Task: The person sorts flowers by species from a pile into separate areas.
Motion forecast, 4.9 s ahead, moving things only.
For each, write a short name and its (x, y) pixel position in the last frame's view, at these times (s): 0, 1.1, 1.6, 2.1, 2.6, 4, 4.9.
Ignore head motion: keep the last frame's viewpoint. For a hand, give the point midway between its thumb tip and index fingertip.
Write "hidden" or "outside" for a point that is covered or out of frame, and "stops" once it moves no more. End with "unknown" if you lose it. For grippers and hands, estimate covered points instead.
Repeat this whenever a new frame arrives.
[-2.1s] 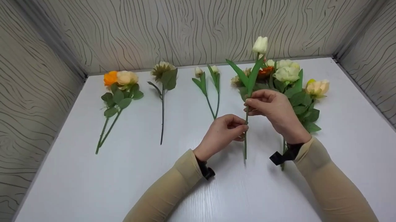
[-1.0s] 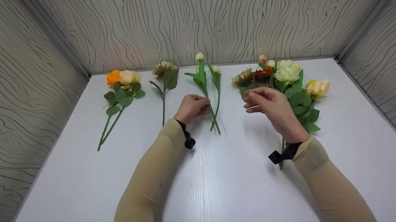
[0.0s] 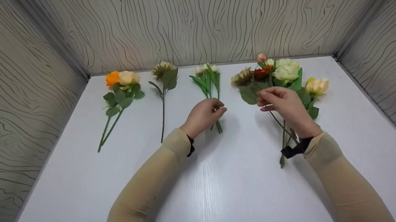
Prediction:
white rose: (286, 85) (285, 103) (293, 97) (291, 69) (267, 70) (256, 82) (114, 94)
left hand: (230, 115) (292, 175) (287, 162) (264, 130) (252, 125) (250, 123) (121, 120)
right hand: (265, 98) (289, 127) (296, 115) (283, 93) (263, 93) (256, 99) (256, 96)

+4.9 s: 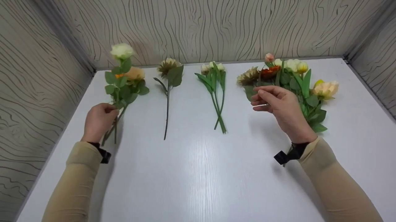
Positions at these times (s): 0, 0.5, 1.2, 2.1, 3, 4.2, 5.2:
white rose: (119, 89) (119, 98) stops
beige sunflower: (252, 90) (252, 90) (252, 90) (265, 101) (274, 71) (270, 83) (261, 79)
left hand: (125, 115) (119, 121) (164, 107) (287, 168) (263, 126) (259, 126) (245, 122)
right hand: (262, 97) (261, 98) (277, 99) (275, 116) (276, 93) (270, 91) (264, 93)

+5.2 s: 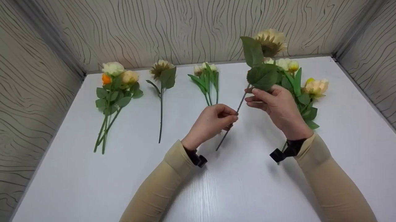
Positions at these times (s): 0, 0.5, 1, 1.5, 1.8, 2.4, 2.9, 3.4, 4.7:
beige sunflower: (254, 80) (172, 84) (168, 91) stops
peach rose: (305, 111) (305, 111) (305, 111) (305, 111) (305, 111) (303, 114) (305, 109) (299, 79) (249, 82)
left hand: (240, 122) (176, 109) (169, 113) (179, 107) (213, 112) (287, 155) (285, 152) (264, 126) (246, 122)
right hand: (257, 93) (252, 96) (251, 98) (251, 101) (274, 96) (307, 114) (311, 112) (304, 84) (257, 89)

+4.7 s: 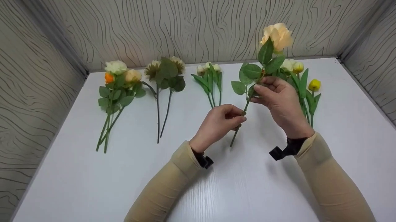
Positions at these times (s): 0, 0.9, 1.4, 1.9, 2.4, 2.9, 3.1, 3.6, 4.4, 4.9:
peach rose: (257, 83) (97, 97) (100, 110) (100, 98) (100, 107) stops
pale yellow tulip: (301, 91) (301, 91) (301, 91) (301, 91) (301, 91) (304, 99) (304, 99) (302, 86) (263, 77) (254, 82)
left hand: (250, 123) (110, 112) (107, 125) (117, 108) (221, 123) (289, 154) (295, 155) (275, 134) (255, 124) (247, 122)
right hand: (262, 90) (256, 90) (256, 91) (254, 101) (307, 100) (307, 111) (307, 111) (302, 97) (264, 92) (258, 94)

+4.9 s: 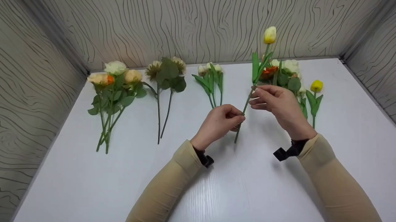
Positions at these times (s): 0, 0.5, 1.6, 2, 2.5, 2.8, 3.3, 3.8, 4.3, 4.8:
pale yellow tulip: (255, 84) (221, 93) stops
bright yellow tulip: (314, 112) (314, 112) (314, 112) (317, 119) (319, 118) (332, 101) (268, 81) (259, 82) (255, 85) (228, 92)
left hand: (248, 123) (220, 119) (260, 126) (301, 163) (301, 163) (290, 145) (261, 121) (254, 124) (253, 123) (232, 116)
right hand: (259, 96) (257, 97) (305, 105) (319, 128) (321, 128) (329, 111) (271, 93) (260, 94) (257, 96) (261, 90)

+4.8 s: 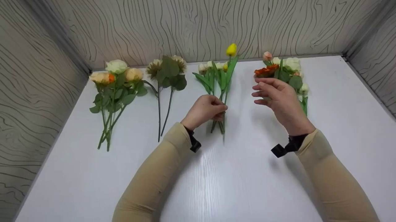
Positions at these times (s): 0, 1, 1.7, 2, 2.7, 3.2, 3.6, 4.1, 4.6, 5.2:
white tulip: (305, 109) (305, 109) (303, 118) (304, 118) (333, 102) (264, 73) (254, 73) (250, 77) (212, 85) (213, 92)
left hand: (232, 115) (234, 114) (296, 165) (296, 166) (283, 143) (261, 118) (256, 119) (254, 115) (220, 106) (219, 109)
right hand: (261, 88) (263, 97) (310, 128) (309, 132) (331, 115) (270, 87) (261, 90) (257, 92) stops

